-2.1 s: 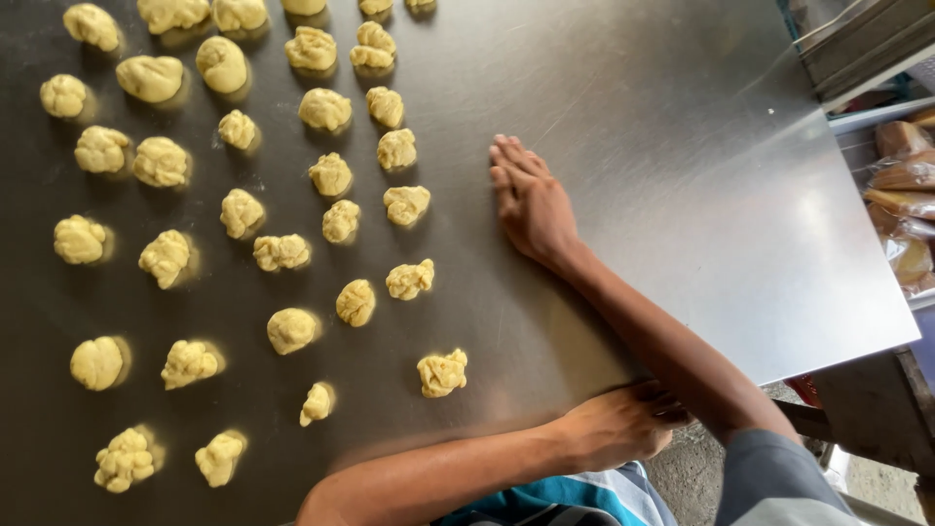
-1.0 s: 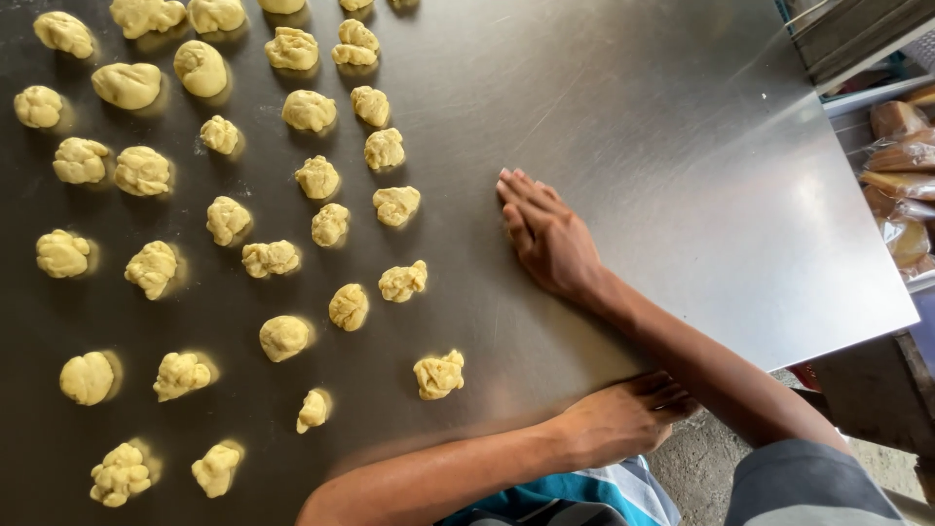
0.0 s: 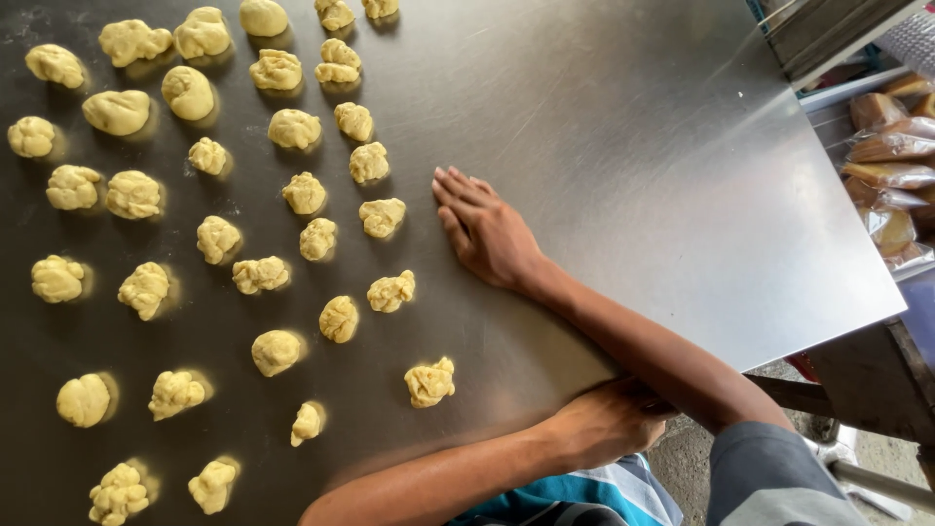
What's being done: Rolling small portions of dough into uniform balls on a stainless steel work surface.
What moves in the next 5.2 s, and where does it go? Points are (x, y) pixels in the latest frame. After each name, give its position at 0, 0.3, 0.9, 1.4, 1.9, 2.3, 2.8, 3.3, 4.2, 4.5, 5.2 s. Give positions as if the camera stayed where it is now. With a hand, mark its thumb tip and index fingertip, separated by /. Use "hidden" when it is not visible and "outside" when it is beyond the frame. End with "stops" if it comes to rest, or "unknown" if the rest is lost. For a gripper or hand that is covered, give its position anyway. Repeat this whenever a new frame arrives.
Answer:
left hand: (651, 420)/(686, 408) (650, 424)/(690, 399) (651, 422)/(691, 395) (650, 424)/(675, 416) (652, 417)/(676, 408) (650, 422)/(687, 392) (648, 423)/(670, 409) (645, 419)/(657, 418) (652, 424)/(664, 409) (651, 417)/(643, 427) (653, 420)/(636, 430)
right hand: (441, 213)/(430, 182) (486, 223)/(477, 191) (489, 225)/(480, 192) (466, 247)/(455, 214) (443, 194)/(439, 161) (481, 201)/(475, 168) (475, 245)/(465, 215) (445, 231)/(435, 196) (487, 219)/(480, 185) (442, 186)/(437, 155) (438, 214)/(429, 181)

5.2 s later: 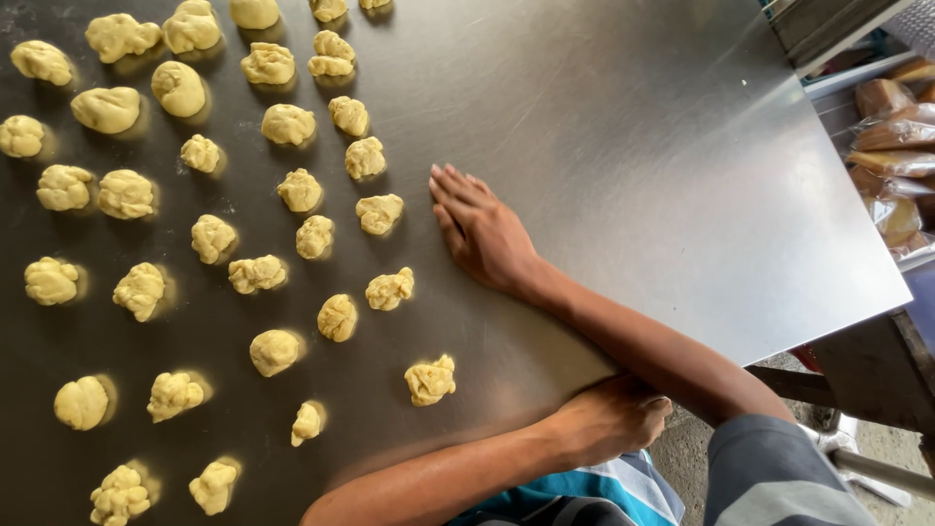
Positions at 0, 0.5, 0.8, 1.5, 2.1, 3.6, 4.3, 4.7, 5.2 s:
left hand: (658, 418)/(641, 428) (654, 421)/(639, 428) (649, 419)/(648, 419) (644, 415)/(649, 414) (650, 416)/(649, 419) (660, 415)/(642, 423) (650, 415)/(647, 418) (648, 413)/(647, 421) (642, 415)/(653, 413)
right hand: (437, 212)/(427, 179) (439, 178)/(436, 148) (463, 236)/(455, 204) (479, 215)/(472, 181) (473, 222)/(466, 191) (433, 186)/(428, 152) (434, 207)/(425, 173) (465, 176)/(461, 144) (488, 199)/(484, 167)

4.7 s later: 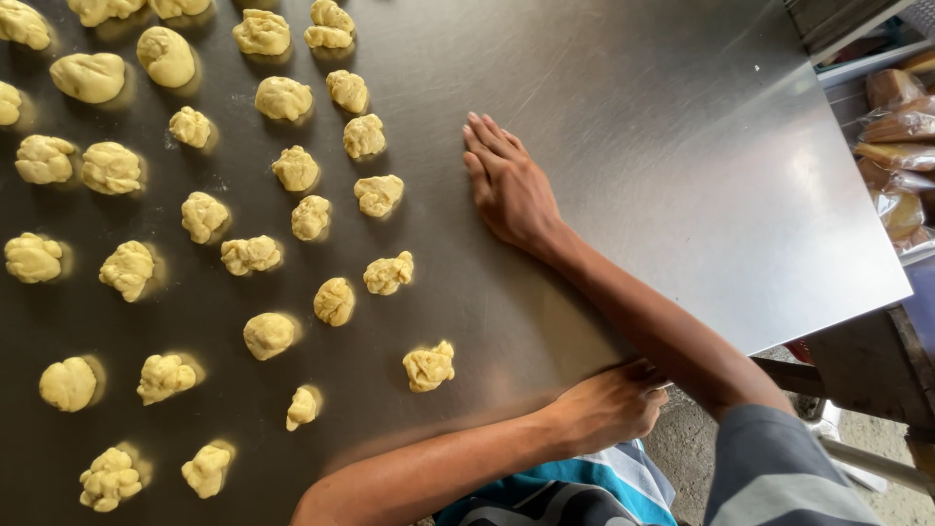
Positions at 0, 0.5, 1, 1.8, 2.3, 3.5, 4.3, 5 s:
right hand: (467, 159)/(464, 125) (491, 183)/(487, 150) (480, 201)/(475, 167) (469, 158)/(466, 125) (489, 196)/(480, 164) (481, 220)/(471, 189) (464, 157)/(457, 125) (435, 163)/(430, 130)

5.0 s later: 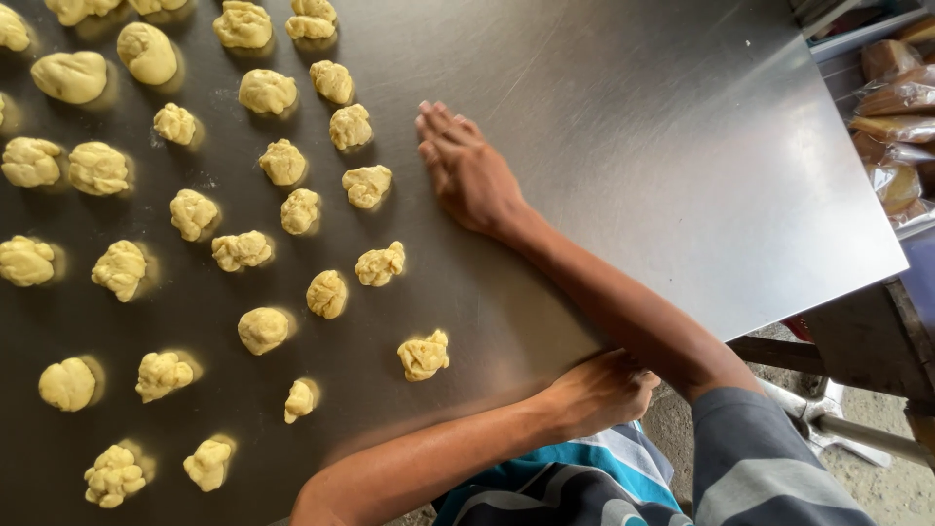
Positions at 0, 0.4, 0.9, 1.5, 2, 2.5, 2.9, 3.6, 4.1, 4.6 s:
small yellow dough ball: hidden (485, 206) (496, 190) hidden hidden hidden hidden hidden hidden hidden
left hand: (642, 385)/(632, 397) (641, 386)/(644, 385) (628, 388)/(638, 388) (636, 389)/(631, 400) (634, 386)/(635, 395) (620, 384)/(624, 397) (622, 390)/(622, 401) (615, 386)/(620, 400) (614, 386)/(615, 405) (621, 390)/(621, 401)
right hand: (423, 148)/(418, 115) (476, 175)/(465, 145) (518, 151)/(508, 125) (460, 193)/(454, 159) (425, 179)/(414, 149) (414, 148)/(409, 119) (429, 130)/(432, 101) (415, 164)/(407, 128) (414, 146)/(411, 112) (417, 134)/(418, 106)

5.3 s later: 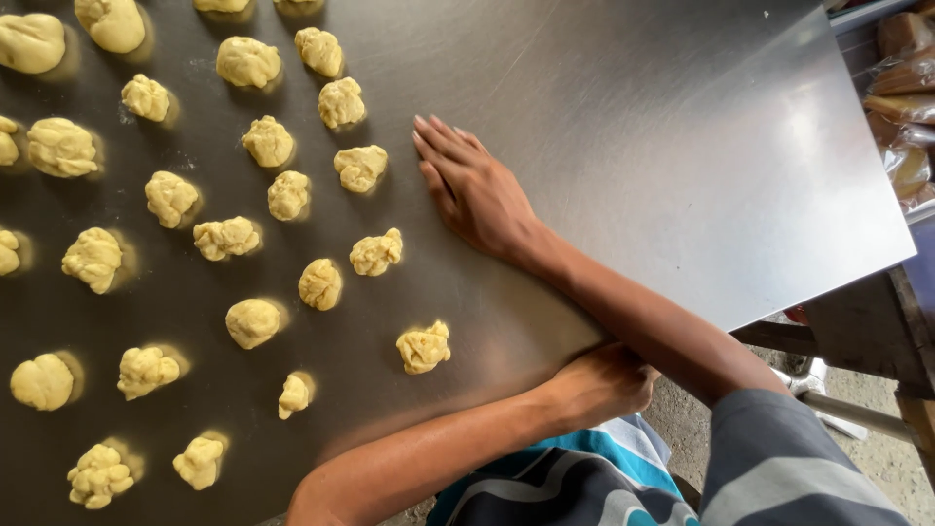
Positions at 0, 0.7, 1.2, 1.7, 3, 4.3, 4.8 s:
left hand: (633, 380)/(640, 385) (638, 362)/(639, 379) (625, 379)/(625, 395) (630, 383)/(634, 394) (624, 384)/(621, 398) (631, 383)/(631, 391) (633, 386)/(632, 393)
right hand: (424, 168)/(412, 133) (468, 166)/(463, 131) (442, 178)/(433, 142) (434, 176)/(425, 141) (436, 103)/(437, 71) (442, 159)/(435, 124) (446, 154)/(444, 116)

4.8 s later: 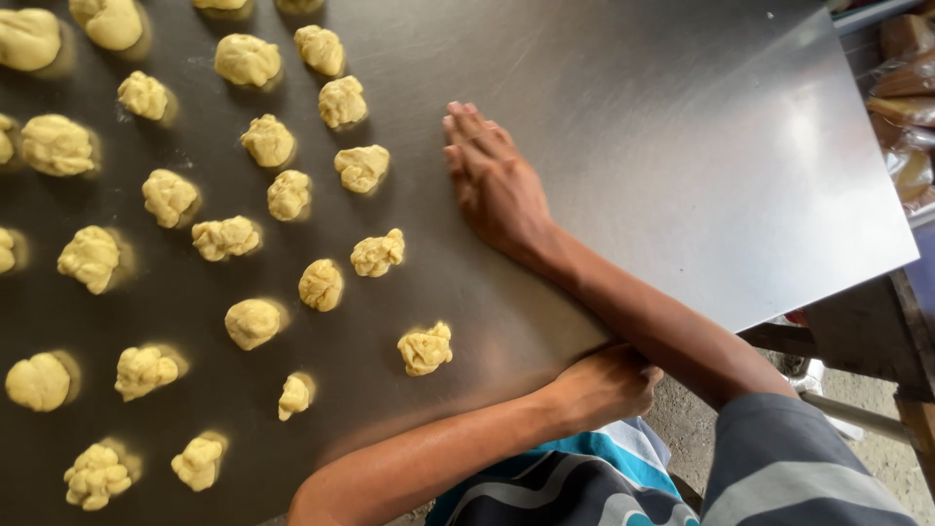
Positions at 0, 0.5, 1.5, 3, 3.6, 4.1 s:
right hand: (451, 154)/(449, 116) (457, 144)/(456, 107) (456, 135)/(458, 98) (457, 131)/(459, 95) (439, 90)/(444, 55) (441, 85)/(447, 49)

